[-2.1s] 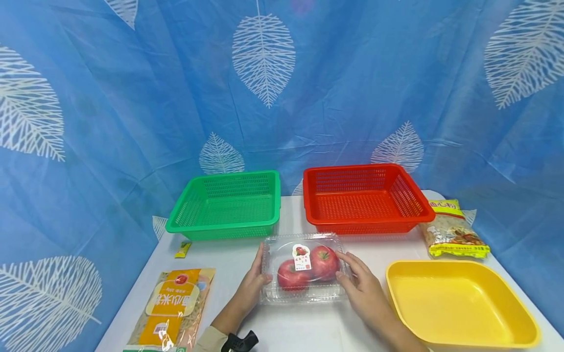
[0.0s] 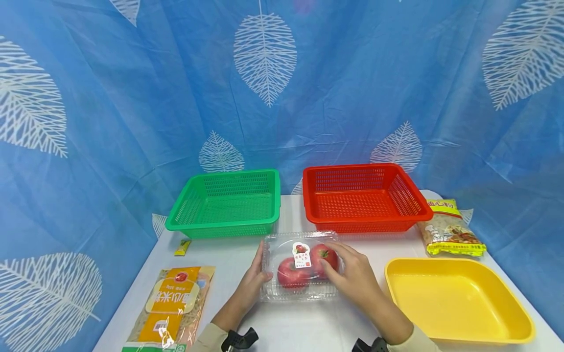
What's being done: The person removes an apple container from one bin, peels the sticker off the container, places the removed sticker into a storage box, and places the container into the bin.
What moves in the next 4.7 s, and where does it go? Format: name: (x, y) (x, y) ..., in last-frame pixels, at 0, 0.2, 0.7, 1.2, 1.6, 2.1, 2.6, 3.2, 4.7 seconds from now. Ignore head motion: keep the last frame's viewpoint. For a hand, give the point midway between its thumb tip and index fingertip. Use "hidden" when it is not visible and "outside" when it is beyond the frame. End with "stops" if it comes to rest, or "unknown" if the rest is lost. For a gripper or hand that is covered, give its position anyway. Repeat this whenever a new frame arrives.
right hand: (325, 254) (324, 254) (317, 254) (310, 253) (306, 255) (302, 255) (300, 258) stops

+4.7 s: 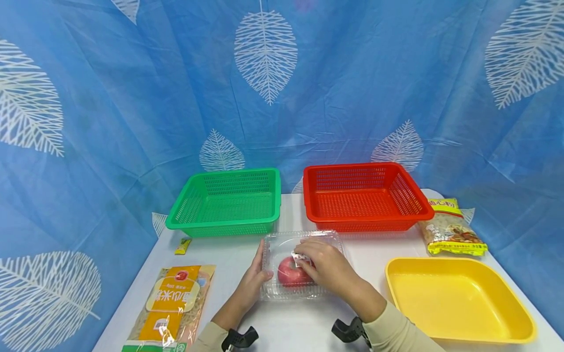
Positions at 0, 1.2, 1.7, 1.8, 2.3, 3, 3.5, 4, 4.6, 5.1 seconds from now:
white sticker with red fruit print: (300, 258) (303, 256) (308, 254) (310, 254) (324, 253) (340, 252) (353, 251) (366, 254) (382, 258) (399, 261)
right hand: (298, 259) (299, 257) (305, 256) (307, 256) (321, 254) (337, 252) (350, 252) (362, 253) (379, 258) (395, 259)

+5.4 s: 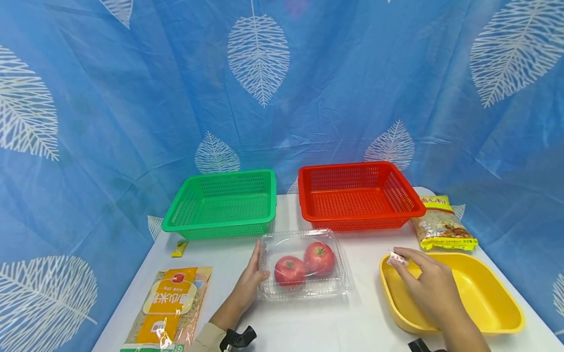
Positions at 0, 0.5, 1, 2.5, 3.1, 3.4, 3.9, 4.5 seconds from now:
white sticker with red fruit print: (397, 260) (407, 260) (413, 266) (405, 289) stops
right hand: (395, 257) (405, 259) (410, 264) (412, 268) (399, 254) (386, 246) (361, 242) (340, 248)

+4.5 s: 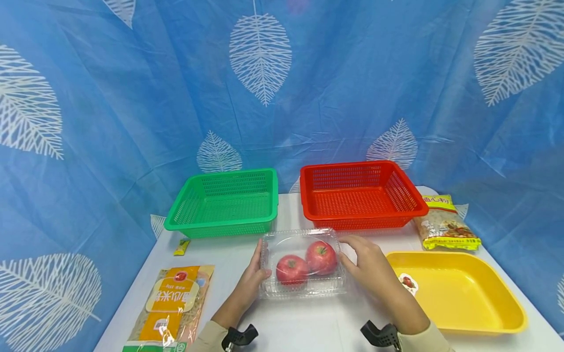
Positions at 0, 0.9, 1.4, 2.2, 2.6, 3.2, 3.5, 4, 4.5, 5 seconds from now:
right hand: (341, 248) (331, 255) stops

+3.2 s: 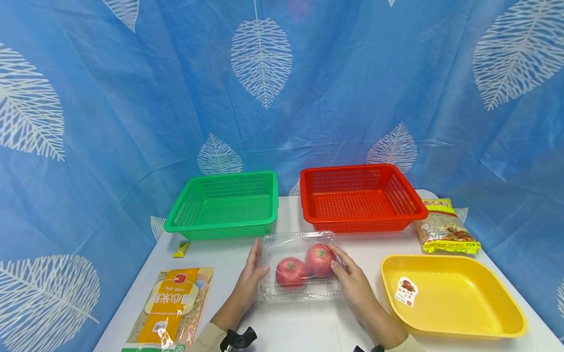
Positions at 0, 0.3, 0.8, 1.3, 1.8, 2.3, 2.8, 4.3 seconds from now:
left hand: (263, 252) (257, 246) (239, 237) (222, 227) (210, 219) stops

